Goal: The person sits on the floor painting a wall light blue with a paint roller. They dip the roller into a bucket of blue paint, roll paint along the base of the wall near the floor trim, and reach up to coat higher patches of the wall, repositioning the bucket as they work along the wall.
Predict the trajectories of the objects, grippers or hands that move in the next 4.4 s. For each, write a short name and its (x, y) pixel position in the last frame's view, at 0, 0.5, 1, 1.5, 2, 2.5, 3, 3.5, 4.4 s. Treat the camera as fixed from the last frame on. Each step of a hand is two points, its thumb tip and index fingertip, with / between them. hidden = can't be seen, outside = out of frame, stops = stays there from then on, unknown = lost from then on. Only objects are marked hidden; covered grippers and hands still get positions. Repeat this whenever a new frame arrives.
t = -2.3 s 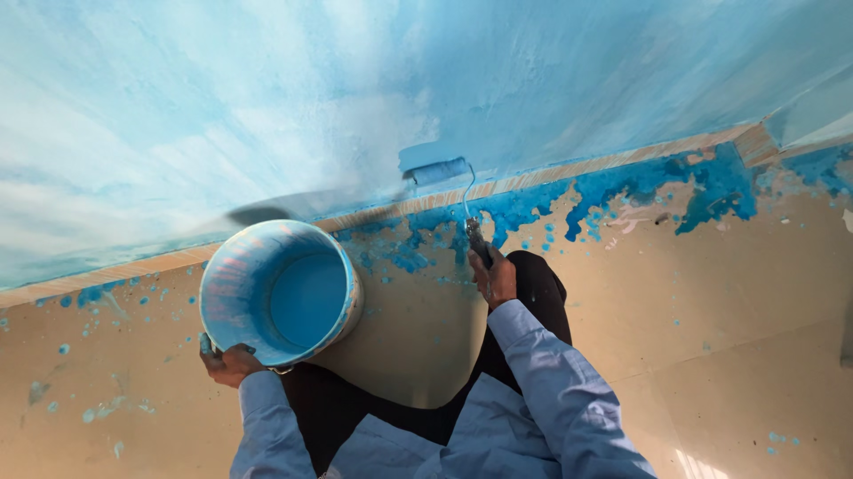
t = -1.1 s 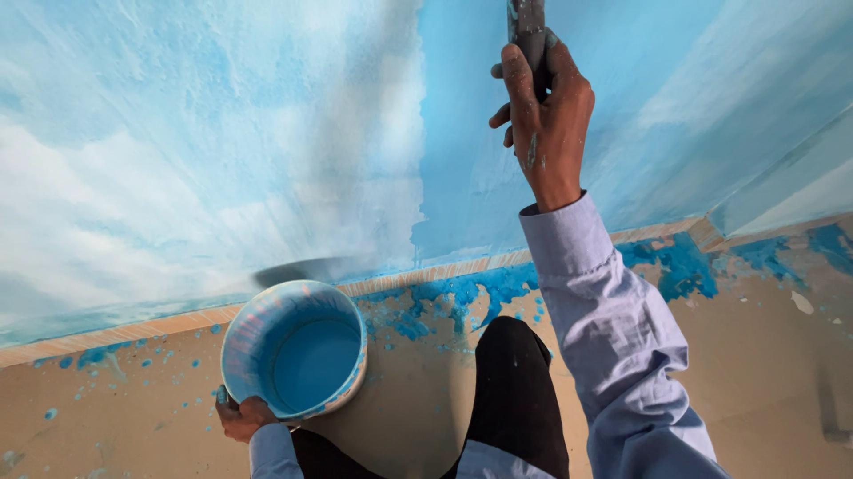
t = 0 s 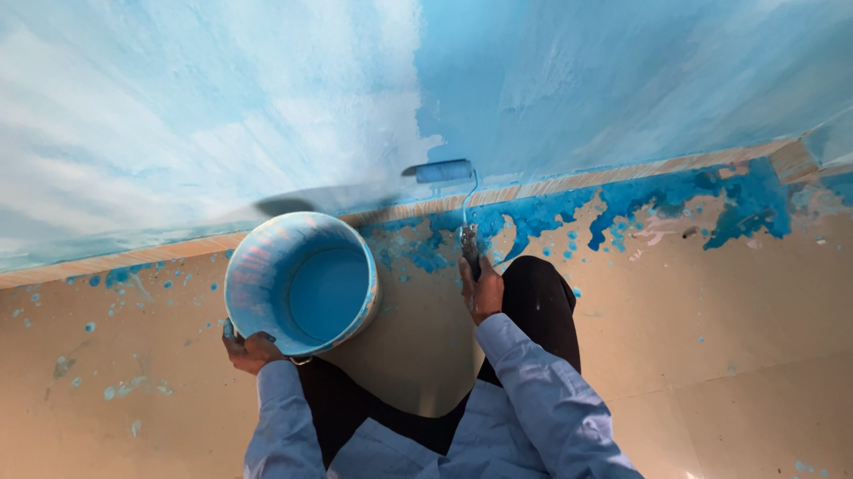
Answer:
small blue paint roller: (468, 229) (457, 240) (468, 222) (492, 103) outside (443, 127) (441, 229) (438, 240) outside
left hand: (260, 335)/(226, 314) (255, 335)/(222, 315) (260, 334)/(225, 315) (265, 330)/(231, 315) (259, 328)/(239, 319) (260, 336)/(232, 328) (253, 342)/(232, 330) (252, 345)/(233, 332) (262, 332)/(240, 324)
right hand: (460, 258)/(467, 264) (451, 262)/(458, 269) (461, 253)/(469, 256) (477, 160)/(488, 144) outside (432, 176)/(444, 172) (436, 254)/(446, 246) (433, 262)/(440, 267) outside

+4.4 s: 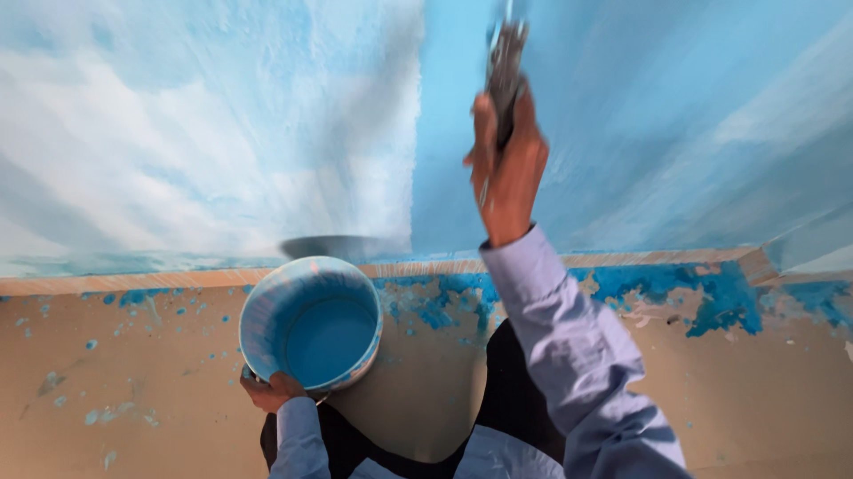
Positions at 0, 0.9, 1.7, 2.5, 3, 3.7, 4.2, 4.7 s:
small blue paint roller: (508, 37) (448, 205) (433, 291) (442, 233) outside (453, 59) outside (516, 268)
bucket of blue paint: (312, 326) (297, 332) (293, 321) (297, 315) (270, 326) (266, 326) (265, 329) (256, 328)
left hand: (264, 370)/(243, 360) (275, 382)/(235, 380) (261, 377)/(226, 364) (257, 364)/(228, 345) (258, 379)/(211, 379) (254, 375)/(216, 384) (229, 360)/(205, 394) (208, 370)/(191, 375)
right hand: (478, 102)/(514, 73) (439, 240)/(455, 225) (423, 305)/(432, 318) (431, 267)/(442, 259) (413, 57)/(459, 10) (437, 118)/(479, 75) (449, 60)/(494, 4) (510, 297)/(525, 278)

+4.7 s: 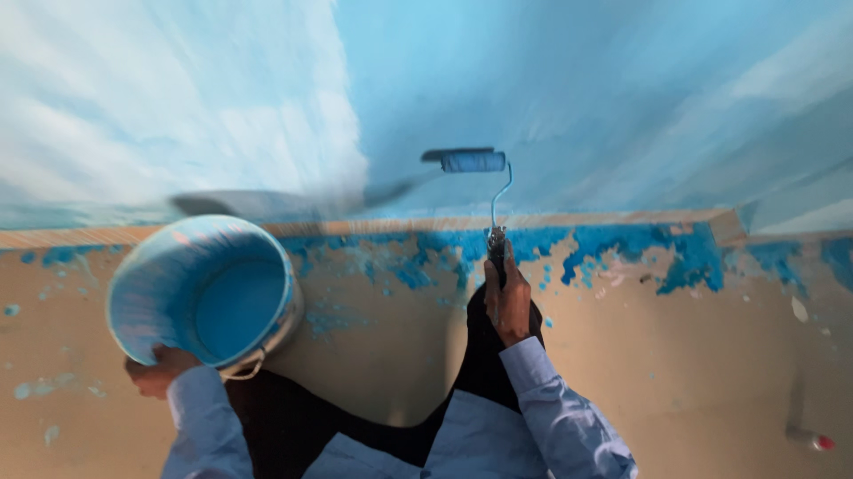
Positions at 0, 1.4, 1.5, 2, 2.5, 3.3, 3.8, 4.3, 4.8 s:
small blue paint roller: (496, 233) (505, 255) (504, 255) (513, 257) (533, 256) (493, 251) (490, 251) (473, 253) (456, 254)
bucket of blue paint: (205, 295) (191, 299) stops
left hand: (151, 344)/(131, 350) (121, 339)/(93, 350) (121, 337)/(92, 349) (117, 339)/(81, 356) (117, 341)/(80, 359) (124, 342)/(97, 354) (123, 343)/(101, 350) (126, 342)/(108, 350) (130, 344)/(111, 353)
right hand: (488, 264)/(504, 243) (500, 276)/(506, 267) (499, 278)/(503, 273) (508, 273)/(515, 262) (530, 270)/(531, 263) (491, 271)/(495, 266) (485, 274)/(491, 272) (466, 272)/(470, 274) (451, 272)/(456, 278)

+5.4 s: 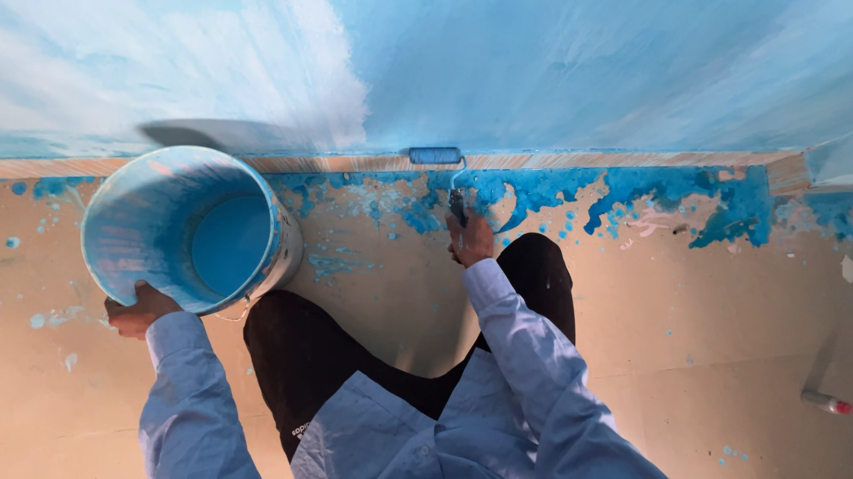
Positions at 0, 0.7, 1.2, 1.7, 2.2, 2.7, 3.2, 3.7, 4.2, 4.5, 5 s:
small blue paint roller: (454, 194) (436, 196) (412, 196) (448, 249) (450, 256) (446, 249) (398, 216) (401, 213) (403, 212) (403, 195) (383, 62)
bucket of blue paint: (189, 232) (191, 230) (192, 229) (197, 227) (185, 228) (162, 240) stops
left hand: (136, 281)/(113, 286) (136, 275)/(118, 280) (143, 274)/(124, 278) (151, 274)/(128, 277) (130, 280)/(112, 286) (145, 301)/(122, 310) (140, 306)/(98, 344) (394, 259)/(394, 247) (408, 267)/(412, 249) (402, 257)/(402, 235) (378, 174)/(388, 150)
right hand: (447, 215)/(452, 220) (429, 217)/(434, 221) (404, 214)/(409, 218) (449, 278)/(448, 267) (445, 282)/(450, 276) (444, 277)/(450, 267) (388, 237)/(401, 222) (391, 228)/(396, 232) (379, 227)/(389, 225) (383, 220)/(394, 215) (364, 121)/(394, 74)

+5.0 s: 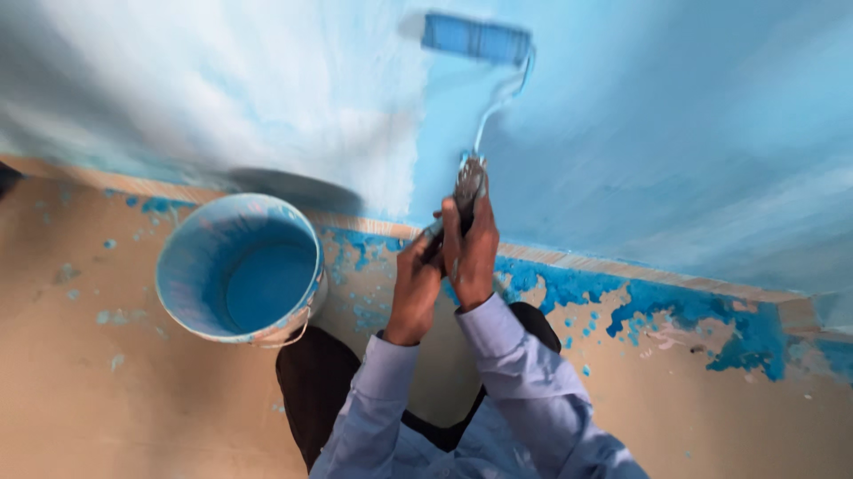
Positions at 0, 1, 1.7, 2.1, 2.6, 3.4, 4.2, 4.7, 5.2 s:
small blue paint roller: (472, 162) (446, 156) (433, 258) (423, 269) (422, 270) (433, 205) (451, 36) (408, 233) (410, 268)
left hand: (447, 245)/(458, 228) (422, 239)/(429, 214) (422, 317)/(424, 298) (418, 322)/(418, 306) (419, 317)/(418, 305) (414, 279)/(411, 255) (414, 163)/(421, 129) (397, 294)/(400, 278) (409, 316)/(407, 308)
right hand: (449, 202)/(478, 172) (431, 190)/(434, 173) (421, 276)/(421, 278) (409, 281)/(409, 283) (407, 277)/(406, 285) (416, 234)/(419, 232) (421, 92)/(428, 89) (394, 257)/(403, 255) (395, 278)/(394, 284)

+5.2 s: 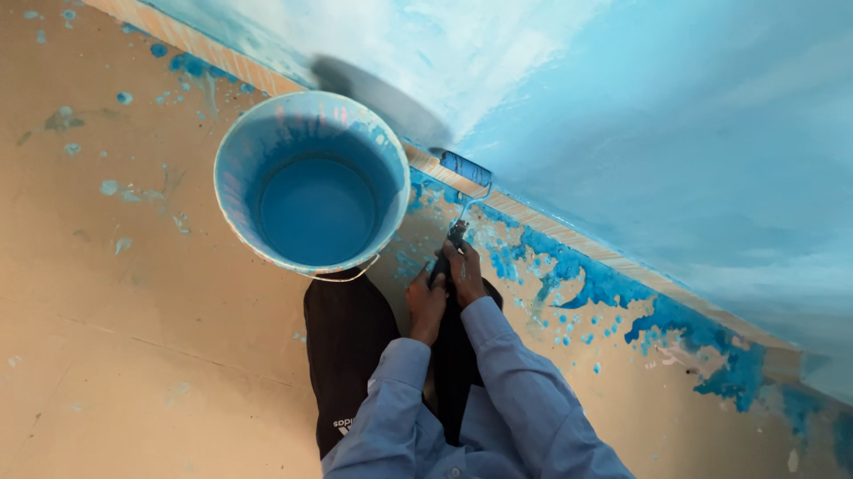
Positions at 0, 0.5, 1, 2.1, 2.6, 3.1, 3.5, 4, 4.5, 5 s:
small blue paint roller: (458, 226) (454, 233) (443, 238) (536, 174) outside (506, 132) (451, 204) (440, 235) (443, 232) (463, 211)
left hand: (442, 274)/(439, 264) (439, 281)/(431, 267) (428, 289)/(422, 277) (493, 248)/(487, 219) (646, 81)/(667, 28) (459, 209)/(459, 185) (423, 262)/(419, 240) (423, 280)/(413, 266) (430, 282)/(420, 267) (439, 273)/(431, 254)
right hand: (445, 234)/(439, 239) (441, 240)/(436, 241) (431, 251)/(430, 251) (515, 202)/(511, 193) outside (490, 168)/(481, 162) (439, 220)/(433, 221) (428, 240)/(423, 243) (433, 237)/(425, 246) (452, 232)/(445, 235)

